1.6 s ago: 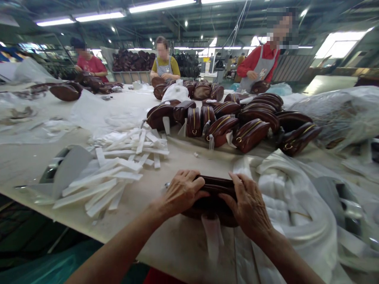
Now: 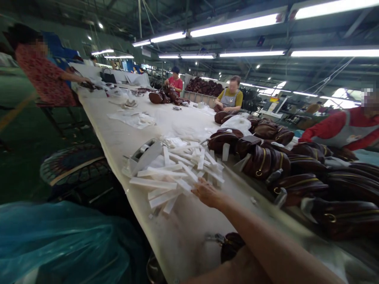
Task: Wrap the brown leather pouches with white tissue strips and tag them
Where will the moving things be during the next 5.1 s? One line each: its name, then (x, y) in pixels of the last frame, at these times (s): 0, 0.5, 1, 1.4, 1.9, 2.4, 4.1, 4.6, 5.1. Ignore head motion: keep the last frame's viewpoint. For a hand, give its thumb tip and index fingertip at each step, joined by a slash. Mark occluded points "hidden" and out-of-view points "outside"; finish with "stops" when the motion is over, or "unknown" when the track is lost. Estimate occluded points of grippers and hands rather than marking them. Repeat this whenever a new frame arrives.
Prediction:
narrow white foam strip: (186, 186) (280, 224) outside (316, 281) outside (311, 257) hidden hidden hidden
right hand: (194, 190)/(193, 192) (351, 265)/(338, 250) outside outside outside unknown

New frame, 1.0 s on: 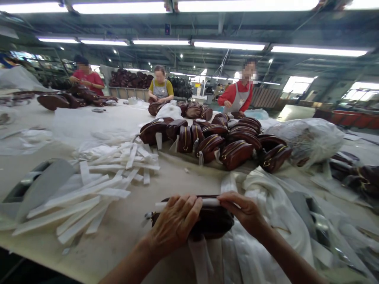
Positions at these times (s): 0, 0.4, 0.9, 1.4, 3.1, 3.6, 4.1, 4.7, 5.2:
brown leather pouch: (201, 217) (204, 215) (207, 216) (201, 211) (197, 234) (199, 234) (200, 236) (192, 235) (194, 232)
narrow white foam strip: (203, 203) (186, 201) (187, 194) (182, 186) hidden hidden hidden hidden hidden
left hand: (196, 215)/(201, 203) (203, 210)/(199, 202) (196, 206)/(204, 191) (193, 199)/(197, 184) (202, 204)/(196, 206) (200, 204)/(195, 207) (195, 206)/(197, 201) (190, 207)/(195, 206) (187, 203)/(194, 204)
right hand: (222, 203)/(217, 203) (223, 202)/(219, 204) (255, 215)/(248, 210) outside unknown

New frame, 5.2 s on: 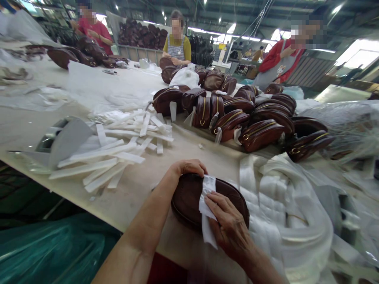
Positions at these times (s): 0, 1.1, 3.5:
brown leather pouch: (207, 205) (210, 200) (201, 183)
left hand: (201, 177)/(207, 179) (207, 233)/(219, 207) unknown
right hand: (210, 216)/(201, 200) (216, 232)/(207, 210) (212, 218)/(203, 206)

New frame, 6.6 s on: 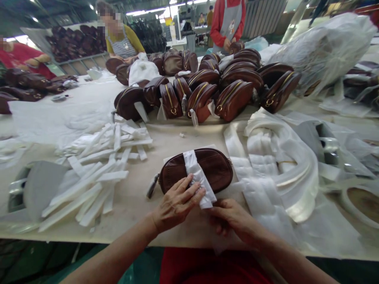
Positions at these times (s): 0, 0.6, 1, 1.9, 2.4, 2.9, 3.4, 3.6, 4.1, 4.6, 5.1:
long translucent tissue strip: (221, 241) (214, 230) (215, 232) (214, 229) (207, 222) (206, 222) (208, 224) (208, 229) (212, 234) (216, 247) (199, 190)
left hand: (193, 200)/(204, 193) (193, 203)/(200, 198) (200, 201)/(201, 195) (200, 199)/(204, 194) (200, 200)/(205, 195) (200, 207)/(205, 195) (200, 201)/(204, 196) (200, 201)/(204, 197) (202, 203)/(206, 199) (202, 199)/(204, 198) (197, 207)/(202, 201)
right hand: (208, 209)/(209, 218) (214, 202)/(203, 201) (213, 206)/(200, 201) (224, 228)/(212, 225) (217, 219)/(208, 222) (213, 223)/(210, 228) (215, 223)/(210, 230) (219, 230)/(211, 231) (227, 237)/(212, 236) (226, 263)/(214, 261) (207, 185)/(201, 194)

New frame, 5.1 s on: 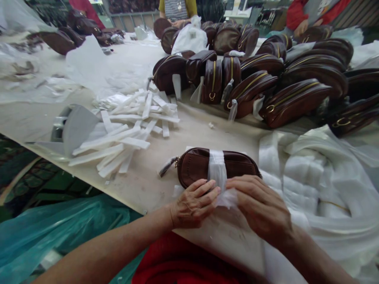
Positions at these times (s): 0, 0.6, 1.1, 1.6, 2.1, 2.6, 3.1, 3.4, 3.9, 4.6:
long translucent tissue strip: (225, 197) (216, 184) (215, 181) (221, 181) (223, 184) (223, 187) (222, 187) (222, 189) (233, 214) (242, 223)
left hand: (209, 207)/(216, 204) (211, 207)/(211, 208) (210, 205)/(210, 207) (216, 192)/(223, 181) (220, 194)/(221, 186) (221, 195)/(220, 189) (220, 194)/(222, 185) (219, 194)/(221, 185) (230, 210)/(223, 179) (217, 192)/(223, 180)
right hand: (238, 196)/(227, 202) (218, 168)/(211, 171) (213, 164)/(211, 168) (215, 164)/(212, 161) (222, 156)/(220, 152) (216, 162)/(214, 164) (223, 175)/(218, 176) (227, 182)/(227, 188) (251, 222)/(248, 227) (256, 239)/(257, 255)

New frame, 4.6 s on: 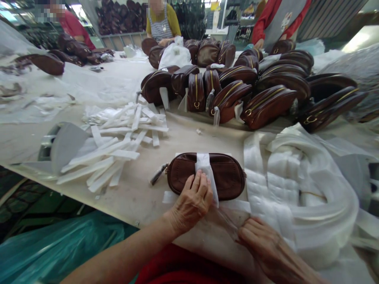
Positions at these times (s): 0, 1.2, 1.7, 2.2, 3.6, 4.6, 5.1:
long translucent tissue strip: (229, 221) (248, 126) (232, 128) (217, 130) stops
right hand: (243, 235)/(245, 251) (288, 66)/(312, 75) unknown

